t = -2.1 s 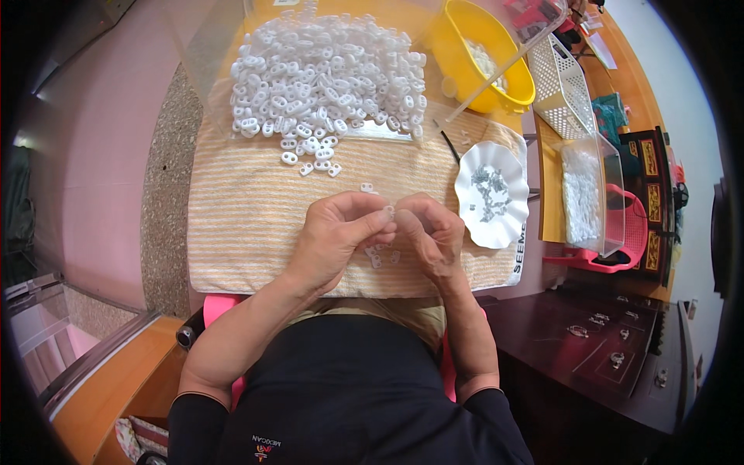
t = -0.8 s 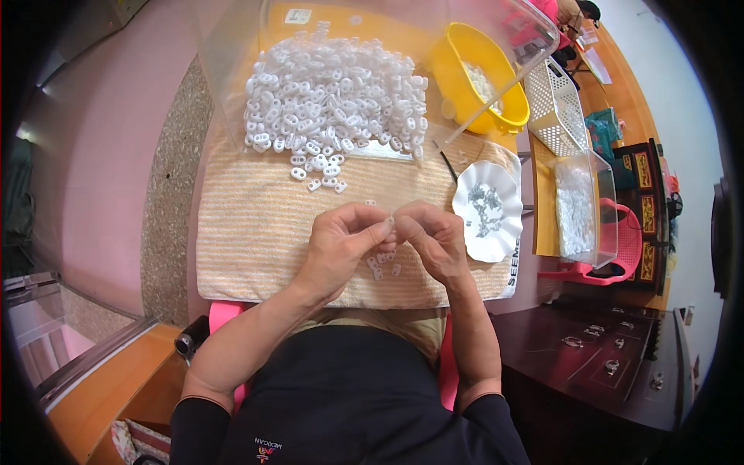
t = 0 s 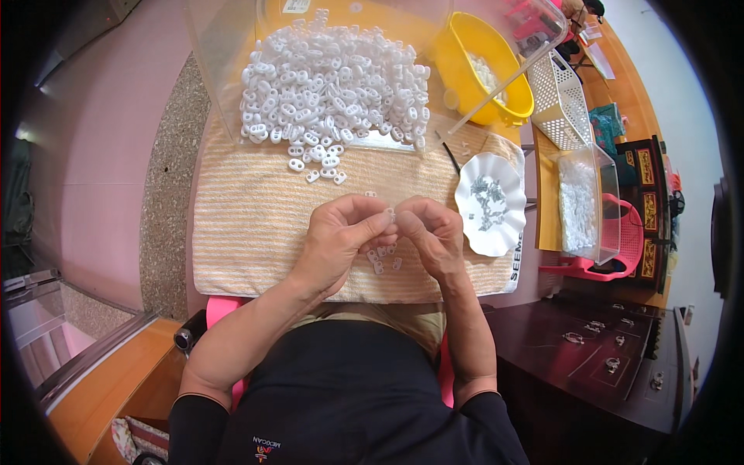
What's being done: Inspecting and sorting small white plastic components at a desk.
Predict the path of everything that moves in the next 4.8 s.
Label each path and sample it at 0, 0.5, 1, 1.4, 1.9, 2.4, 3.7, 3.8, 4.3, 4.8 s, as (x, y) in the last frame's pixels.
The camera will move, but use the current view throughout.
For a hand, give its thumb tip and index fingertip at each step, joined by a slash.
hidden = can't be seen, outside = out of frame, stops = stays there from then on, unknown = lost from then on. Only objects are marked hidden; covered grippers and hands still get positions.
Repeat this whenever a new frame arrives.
small white plastic buckle piece: (389, 213) (390, 214) (390, 215) (389, 217) (388, 218) (386, 210) (373, 198) (373, 198) hidden hidden
left hand: (386, 213)/(388, 212) (386, 214)/(389, 212) (386, 215)/(388, 214) (384, 220)/(387, 214) (387, 221)/(389, 216) (380, 212)/(382, 208) (368, 200)/(368, 194) (368, 200)/(368, 194) unknown
right hand: (402, 216)/(396, 218) (402, 215)/(396, 218) (401, 216)/(395, 221) (399, 216)/(395, 224) (395, 219)/(397, 221) (397, 209)/(391, 213) (399, 155)/(400, 146) (400, 153)/(400, 147) (397, 159)/(401, 152) (403, 183)/(405, 167)

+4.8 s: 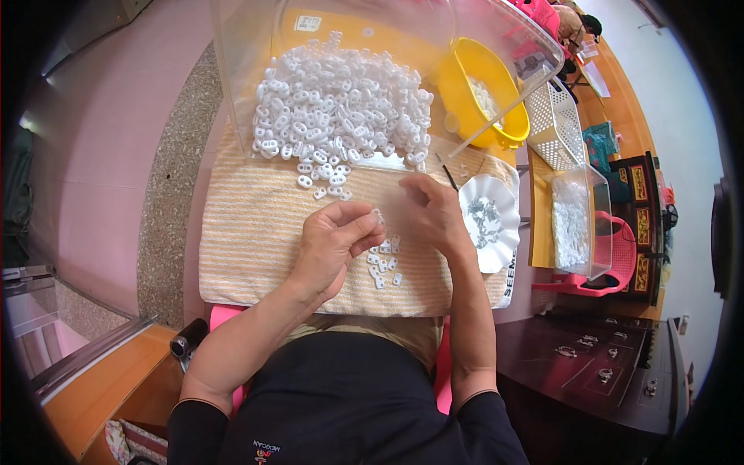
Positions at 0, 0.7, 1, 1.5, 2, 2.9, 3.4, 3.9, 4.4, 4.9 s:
small white plastic buckle piece: hidden (379, 219) (380, 222) (379, 224) (379, 225) (359, 201) (368, 209) (381, 218) stops
right hand: (405, 202)/(407, 187) (397, 227)/(392, 206) (396, 228)/(392, 209) (395, 230)/(392, 212) (401, 228)/(393, 216) (404, 238)/(398, 228) (400, 238)/(398, 233) (391, 222)/(391, 217) stops

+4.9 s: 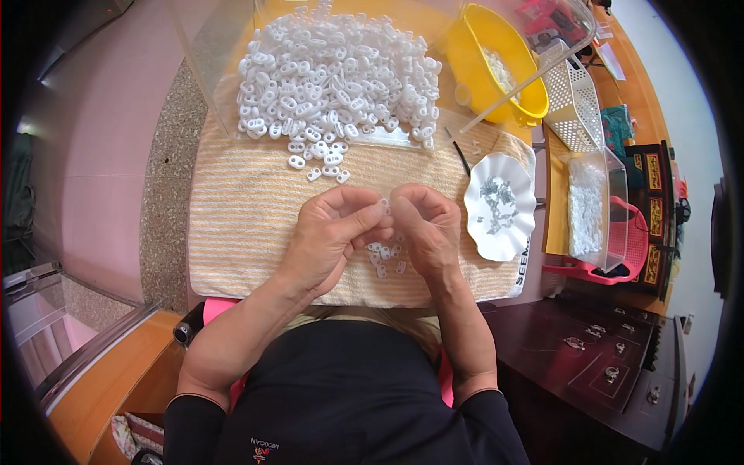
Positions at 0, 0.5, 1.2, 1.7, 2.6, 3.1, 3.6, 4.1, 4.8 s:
right hand: (395, 204)/(393, 198) (397, 204)/(393, 202) (397, 209)/(392, 208) (397, 208)/(393, 214) (395, 210)/(398, 216) (398, 211)/(392, 222) (401, 211)/(395, 211) (428, 195)/(420, 190) (417, 202)/(419, 188)

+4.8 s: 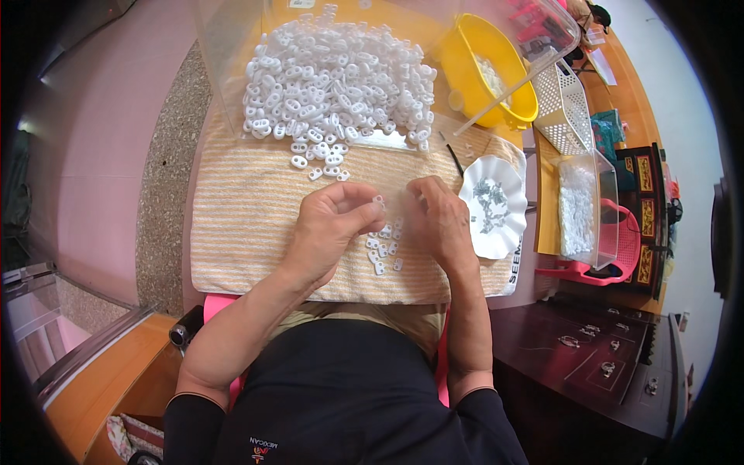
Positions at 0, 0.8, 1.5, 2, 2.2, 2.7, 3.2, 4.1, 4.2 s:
small white plastic buckle piece: (379, 202) (381, 207) (382, 209) (384, 210) (383, 211) (385, 211) stops
white two-hole plastic shell: (407, 195) (403, 205) (400, 206) (400, 206) (401, 208) (399, 208) stops
right hand: (412, 202)/(414, 189) (399, 217)/(399, 196) (398, 218)/(396, 196) (398, 219)/(396, 196) (398, 219)/(397, 196) (398, 219)/(396, 197) (396, 220)/(394, 197) (393, 224)/(390, 206) (393, 224)/(390, 206)

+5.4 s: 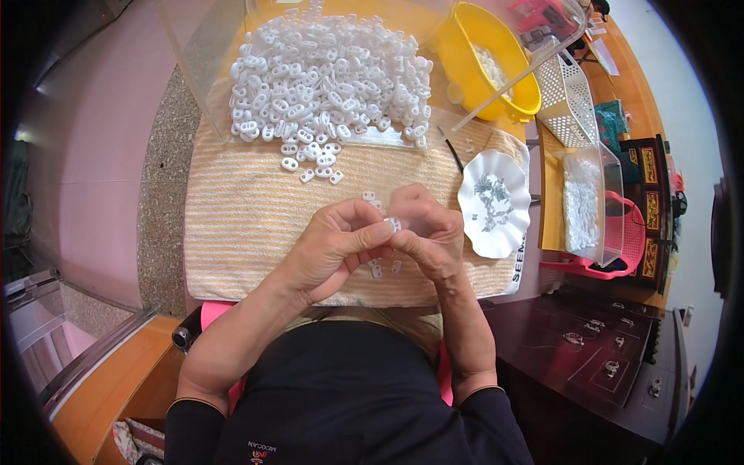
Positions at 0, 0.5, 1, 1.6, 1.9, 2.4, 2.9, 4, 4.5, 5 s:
small white plastic buckle piece: (392, 226) (393, 228) (397, 232) (397, 238) (396, 235) (399, 230) (546, 98) hidden hidden hidden
white two-hole plastic shell: (395, 226) (396, 229) (399, 233) (399, 238) (399, 235) (402, 231) (546, 98) hidden hidden hidden
left hand: (385, 224)/(382, 226) (384, 229)/(383, 230) (385, 230)/(385, 230) (385, 236)/(388, 236) (385, 235)/(385, 233) (386, 233)/(386, 233) (407, 259)/(406, 250) outside (434, 258)/(443, 244) (366, 187)/(376, 193)
right hand: (390, 241)/(390, 219) (390, 245)/(389, 219) (393, 250)/(396, 220) (388, 256)/(398, 227) (386, 253)/(397, 224) (395, 245)/(404, 223) (550, 106)/(554, 102) (382, 148)/(379, 134) (375, 148)/(380, 145) (388, 197)/(392, 185)

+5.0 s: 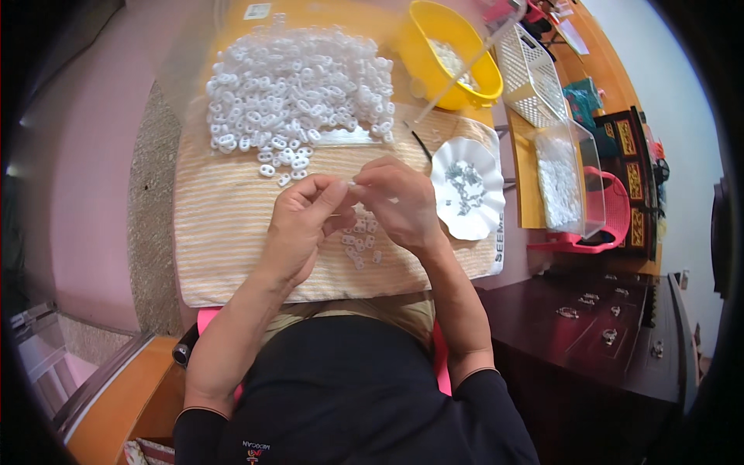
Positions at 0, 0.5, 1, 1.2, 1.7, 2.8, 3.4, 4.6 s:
small white plastic insert: (350, 184) (364, 211) (370, 217) (370, 216) (370, 218) (371, 220) (378, 226) (390, 236)
left hand: (338, 184)/(348, 189) (360, 213)/(359, 206) (367, 225)/(373, 208) (367, 226)/(371, 210) (368, 227)/(371, 211) (369, 227)/(371, 214) (373, 229)/(380, 219) (389, 240)/(390, 240)
right hand: (359, 192)/(362, 180) (369, 220)/(368, 211) (454, 206)/(453, 192) (455, 205)/(453, 193) (456, 199)/(453, 195) (455, 202)/(453, 198) (454, 205)/(454, 199) (399, 246)/(395, 238)

